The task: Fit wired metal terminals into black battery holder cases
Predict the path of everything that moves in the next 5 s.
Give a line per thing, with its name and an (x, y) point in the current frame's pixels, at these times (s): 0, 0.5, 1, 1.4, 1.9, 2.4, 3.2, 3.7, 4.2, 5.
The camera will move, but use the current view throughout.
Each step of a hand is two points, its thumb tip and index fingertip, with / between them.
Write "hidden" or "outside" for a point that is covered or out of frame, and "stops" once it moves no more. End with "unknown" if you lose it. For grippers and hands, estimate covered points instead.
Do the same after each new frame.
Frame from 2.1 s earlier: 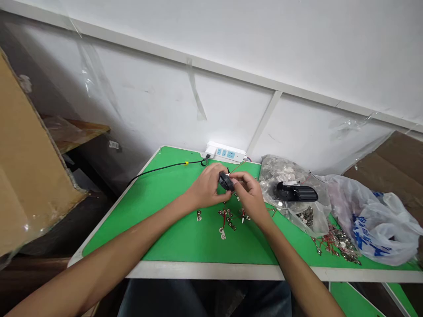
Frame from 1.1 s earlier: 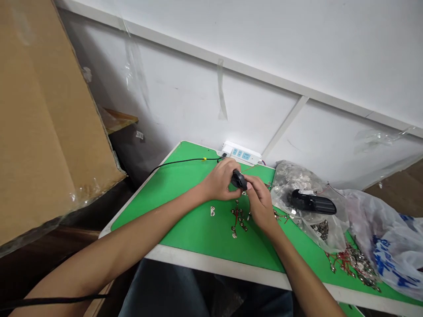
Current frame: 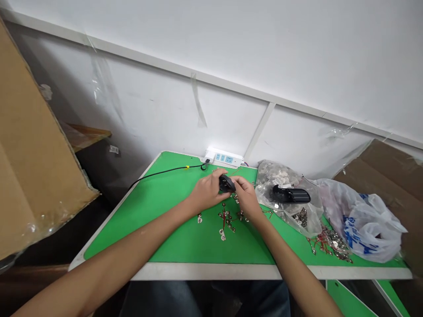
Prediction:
black battery holder case: (227, 184) (228, 188) (228, 192) (229, 189) (229, 185) (228, 187) (226, 190) (227, 187) (230, 175) (227, 177)
left hand: (230, 192)/(227, 173) (229, 193)/(232, 174) (229, 196)/(234, 180) (230, 197)/(234, 180) (238, 196)/(235, 179) (233, 196)/(237, 180) (230, 193)/(235, 180) (230, 192)/(233, 179) (232, 180)/(231, 162) (228, 177)/(228, 168)
right hand: (231, 180)/(227, 182) (230, 181)/(228, 187) (230, 182)/(232, 189) (230, 181)/(233, 189) (233, 181)/(233, 187) (233, 181)/(234, 183) (230, 182)/(230, 188) (228, 181)/(228, 186) (238, 175)/(236, 174) (240, 177)/(244, 174)

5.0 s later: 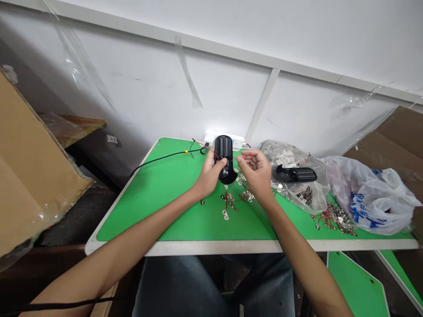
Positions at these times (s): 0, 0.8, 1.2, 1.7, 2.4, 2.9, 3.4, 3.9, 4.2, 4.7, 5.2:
red wire with metal terminal: (236, 159) (237, 159) (232, 162) (231, 162) (234, 163) (234, 165) (232, 166) (240, 160) (246, 154) (240, 162) (232, 165)
left hand: (226, 159)/(226, 150) (231, 161)/(230, 150) (230, 161)/(228, 154) (231, 160)/(229, 153) (232, 162)/(232, 153) (229, 164)/(233, 155) (229, 167)/(232, 155) (224, 162)/(230, 151) stops
right hand: (238, 158)/(242, 155) (239, 162)/(238, 160) (234, 166)/(232, 164) (232, 166)/(230, 164) (236, 166)/(233, 166) (236, 169)/(234, 169) (235, 171)/(232, 170) (242, 162)/(242, 162) (241, 160)/(241, 156) (234, 163)/(234, 161) (233, 169)/(228, 168)

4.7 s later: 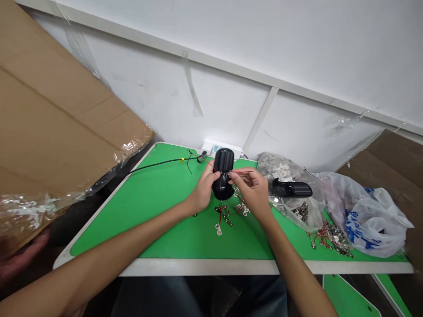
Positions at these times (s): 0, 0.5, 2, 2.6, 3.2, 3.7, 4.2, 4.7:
black battery holder case: (223, 173) (224, 175) (225, 174) (224, 175) (227, 180) stops
red wire with metal terminal: (238, 174) (230, 177) (231, 176) (231, 176) (238, 181) (239, 183) (235, 180) (233, 179)
left hand: (222, 172)/(226, 163) (224, 174)/(227, 163) (228, 175)/(226, 165) (229, 173)/(227, 165) (233, 177)/(232, 168) (233, 177)/(233, 169) (232, 176)/(231, 167) (230, 176)/(231, 165)
right hand: (232, 175)/(233, 173) (230, 181)/(226, 180) (232, 181)/(227, 178) (232, 180)/(227, 176) (239, 179)/(238, 159) (237, 182)/(241, 163) (236, 180)/(234, 179) (235, 180)/(232, 178)

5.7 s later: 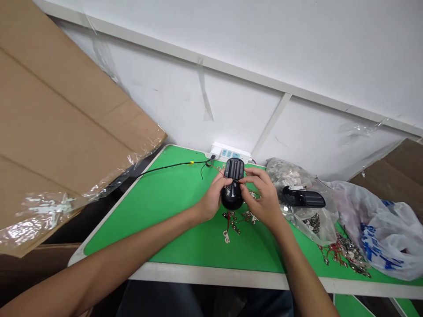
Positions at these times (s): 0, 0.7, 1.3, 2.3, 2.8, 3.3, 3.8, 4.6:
red wire with metal terminal: (240, 182) (241, 183) (242, 185) (240, 187) (241, 185) (239, 187) (245, 183) (244, 190)
left hand: (234, 179)/(238, 170) (240, 180)/(239, 170) (241, 181)/(240, 172) (233, 177)/(239, 174) (235, 185)/(239, 173) (236, 187)/(237, 177) (239, 183)/(239, 173) (238, 191)/(245, 183)
right hand: (245, 186)/(240, 183) (244, 184)/(241, 183) (242, 187)/(244, 182) (239, 190)/(239, 190) (240, 189)/(241, 190) (237, 187)/(239, 190) (247, 183)/(252, 169) (243, 190)/(246, 171)

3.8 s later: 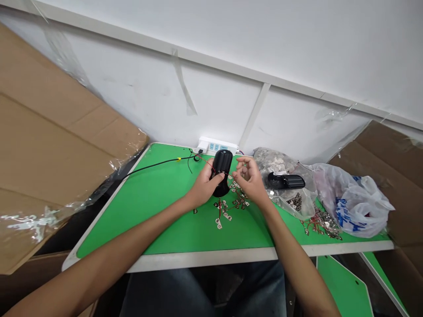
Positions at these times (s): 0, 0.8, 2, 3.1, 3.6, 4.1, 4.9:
black battery holder case: (221, 173) (226, 179) stops
red wire with metal terminal: (231, 173) (231, 181) (227, 183) (227, 182) (227, 182) stops
left hand: (225, 175)/(225, 165) (226, 182)/(232, 174) (227, 182)/(229, 173) (225, 183)/(230, 170) stops
right hand: (233, 173)/(237, 160) (230, 181)/(232, 162) (226, 183)/(228, 169) (227, 182)/(228, 173) (227, 182)/(228, 173) (229, 178)/(228, 174) (229, 179)/(226, 171)

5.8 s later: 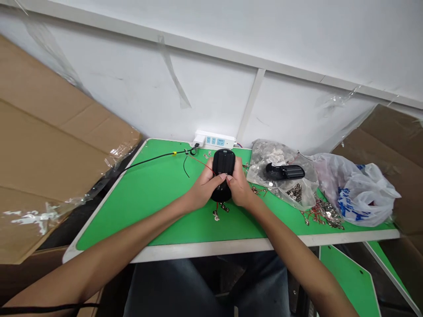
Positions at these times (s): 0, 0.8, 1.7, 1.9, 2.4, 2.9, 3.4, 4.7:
black battery holder case: (223, 174) (220, 172) (227, 166) (224, 168) (219, 170) (222, 166) stops
red wire with metal terminal: (227, 176) (232, 169) (239, 158) (243, 154) (235, 162) (233, 160) hidden hidden
left hand: (227, 174)/(227, 160) (223, 167)/(225, 156) (231, 178)/(228, 159) (232, 179)/(222, 161) (230, 179)/(218, 161) (228, 176)/(224, 158) (232, 179)/(229, 155) (230, 176)/(227, 156)
right hand: (228, 175)/(224, 159) (226, 170)/(220, 157) (231, 159)/(230, 166) (235, 156)/(234, 162) (226, 162)/(225, 165) (227, 160)/(226, 166) (229, 162)/(231, 165) (225, 162)/(227, 164)

